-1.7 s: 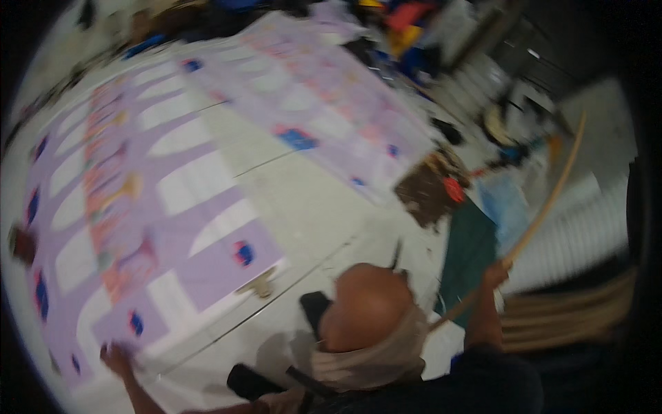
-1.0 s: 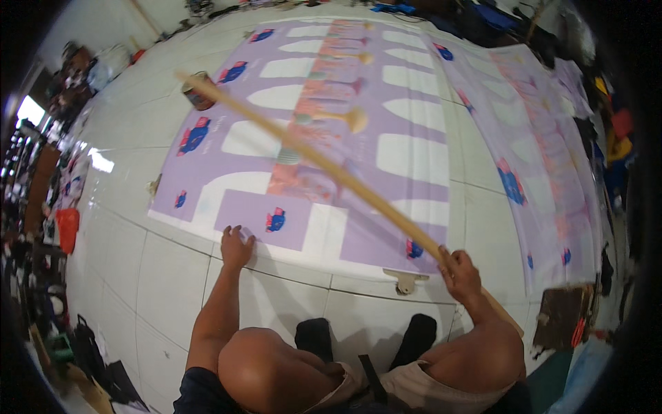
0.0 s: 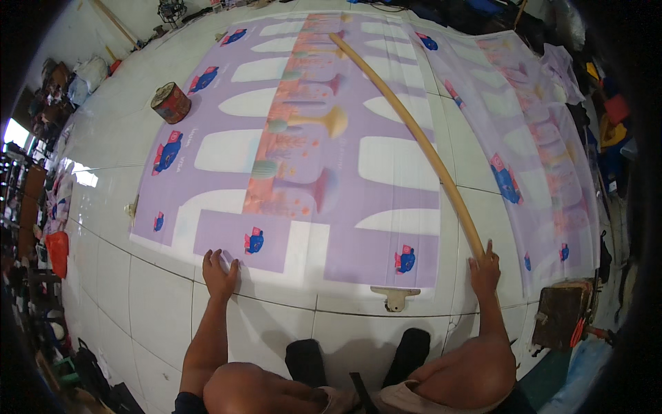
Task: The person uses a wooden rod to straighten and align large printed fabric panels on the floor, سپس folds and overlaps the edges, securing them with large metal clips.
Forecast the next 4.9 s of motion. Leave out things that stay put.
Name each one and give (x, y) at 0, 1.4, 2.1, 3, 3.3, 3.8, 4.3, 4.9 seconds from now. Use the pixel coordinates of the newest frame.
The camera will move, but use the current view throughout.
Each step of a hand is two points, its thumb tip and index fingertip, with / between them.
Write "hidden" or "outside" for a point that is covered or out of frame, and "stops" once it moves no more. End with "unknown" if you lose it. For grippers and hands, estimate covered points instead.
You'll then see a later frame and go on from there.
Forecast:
long wooden rod: (429, 153) (440, 124) (391, 96) (447, 133) (478, 136) (364, 203) (448, 171) (400, 147)
left hand: (236, 263)/(219, 250) (256, 240)/(236, 226) (256, 241)/(237, 228) (212, 253)/(197, 254) (220, 263)/(216, 271) (225, 258)/(223, 263) (221, 263)/(217, 268) (239, 268)/(220, 258)
right hand: (474, 262)/(489, 243) (454, 159)/(460, 148) (414, 131)/(416, 118) (463, 198)/(470, 184) (483, 199)/(492, 187) (455, 288)/(457, 270) (477, 280)/(485, 264) (446, 232)/(449, 213)

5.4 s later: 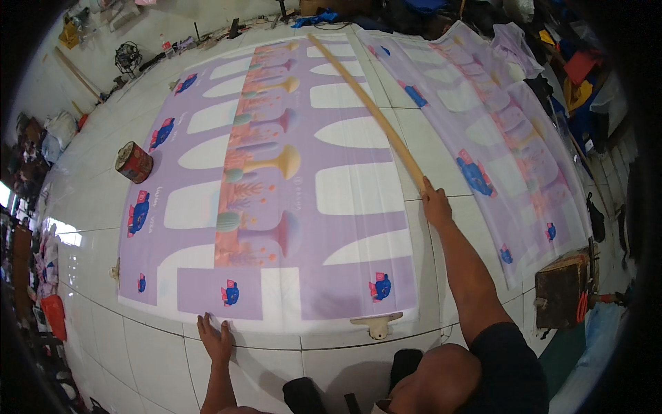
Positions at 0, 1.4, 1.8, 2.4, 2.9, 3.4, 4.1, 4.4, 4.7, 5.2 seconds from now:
long wooden rod: (393, 137) (400, 153) (405, 149) (400, 163) (393, 162) (264, 369) (232, 362) (185, 385) (185, 392) (186, 391)
wide purple printed fabric panel: (486, 126) (486, 126) (486, 126) (486, 126) (486, 126) (486, 126) (486, 126) (486, 126) (506, 159) (502, 164)
left hand: (224, 325)/(206, 315) (209, 340)/(201, 338) (221, 333)/(209, 327) (245, 326)/(230, 313) (242, 331)/(231, 323) (289, 363)/(299, 355) (204, 358)/(196, 362) (174, 377)/(166, 383) (190, 388)/(178, 393) (184, 379)/(172, 381)
right hand: (423, 194)/(425, 178) (458, 252)/(462, 233) (458, 253)/(462, 235) (458, 255)/(462, 237) (444, 255)/(450, 232) (352, 368)/(335, 347) (371, 311)/(368, 307) (479, 243)/(492, 227) (493, 256)/(497, 251) (484, 237)/(492, 234)

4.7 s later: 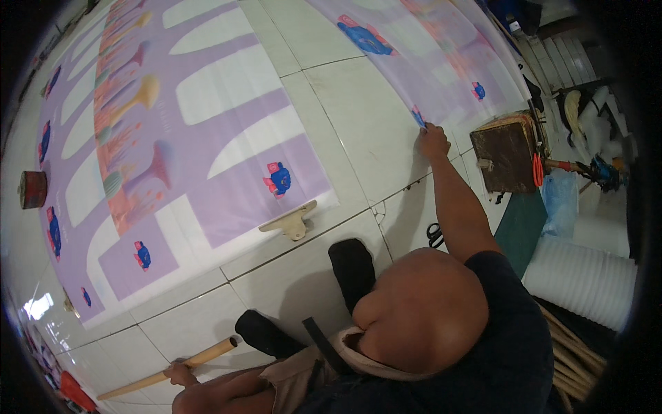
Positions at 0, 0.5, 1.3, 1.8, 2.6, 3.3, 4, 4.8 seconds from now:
long wooden rod: (172, 372) (171, 370) (151, 378) stops
wide purple printed fabric panel: (424, 31) (421, 34) outside hidden hidden hidden (231, 48) (262, 92)
left hand: (172, 366)/(168, 377) (161, 359)/(155, 368) (204, 392)/(194, 387) outside unknown
right hand: (423, 129)/(427, 125) (408, 108)/(417, 104) outside unknown

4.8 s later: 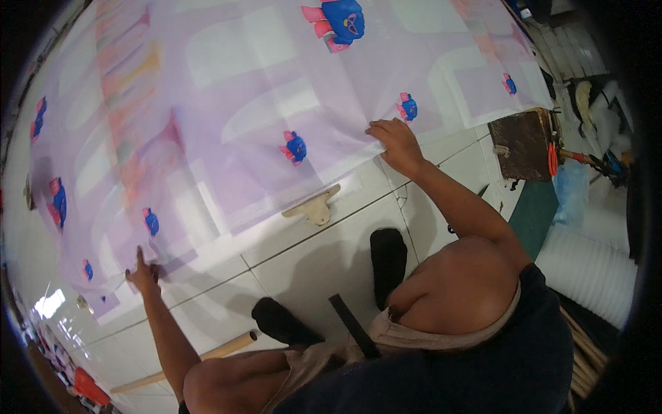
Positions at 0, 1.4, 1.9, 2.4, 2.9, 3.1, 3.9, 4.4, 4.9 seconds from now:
wide purple printed fabric panel: (279, 83) (286, 90) (182, 102) (285, 94) (290, 95) (291, 93) (270, 90) (235, 91) (219, 84)
left hand: (138, 251)/(127, 266) (136, 283)/(130, 283) (78, 291)/(77, 288) (137, 286)/(134, 283) (139, 281)/(135, 279) (138, 279)/(134, 278) (143, 284)/(136, 284) (149, 281)/(147, 283) (149, 285)/(146, 287)
right hand: (388, 144)/(373, 131) (414, 137)/(404, 121) (461, 10)/outside (427, 132)/(417, 117) (425, 141)/(415, 125) (425, 139)/(416, 124) (392, 151)/(369, 131) (403, 152)/(384, 127) (406, 146)/(385, 124)

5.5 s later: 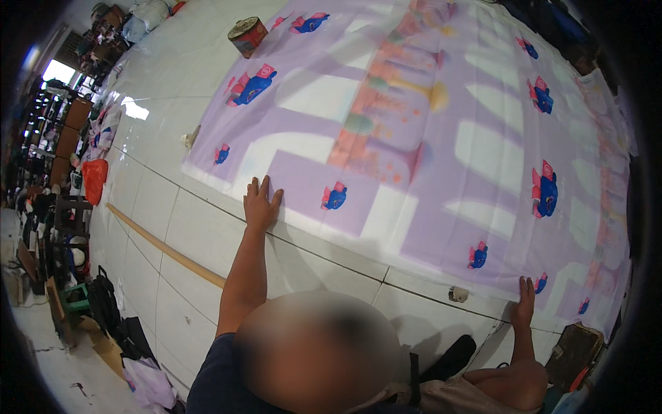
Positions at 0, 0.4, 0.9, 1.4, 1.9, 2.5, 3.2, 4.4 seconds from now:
wide purple printed fabric panel: (481, 155) (485, 160) (511, 181) (511, 192) (513, 189) (515, 189) (511, 188) (509, 194)
left hand: (280, 192)/(265, 177) (278, 190)/(264, 175) (275, 188)/(261, 171) (269, 187)/(256, 169) (257, 186)/(246, 167) stops
right hand: (520, 307)/(523, 279) (517, 308)/(522, 280) (540, 277)/(542, 258) (523, 303)/(528, 281) (517, 306)/(522, 284) (520, 300)/(528, 278) (511, 245)/(522, 232) (499, 259)/(511, 241)

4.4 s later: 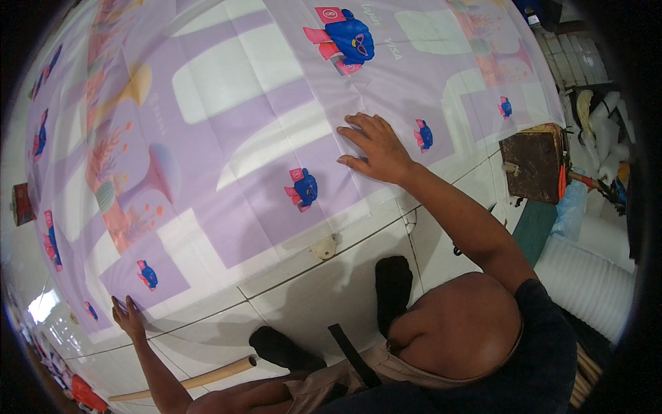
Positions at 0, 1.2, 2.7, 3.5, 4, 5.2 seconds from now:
wide purple printed fabric panel: (290, 88) (279, 93) (281, 98) stops
large metal clip: (324, 247) (324, 247) (322, 250) (320, 235) (304, 235) (304, 235)
left hand: (128, 299)/(112, 296) (219, 252)/(200, 217) (221, 255)/(209, 212) (225, 255)/(213, 213) (271, 355)/(242, 332) unknown
right hand: (345, 159)/(343, 128) (342, 166)/(337, 126) (318, 242)/(316, 250) (324, 240)/(323, 248) (459, 326)/(467, 312) unknown

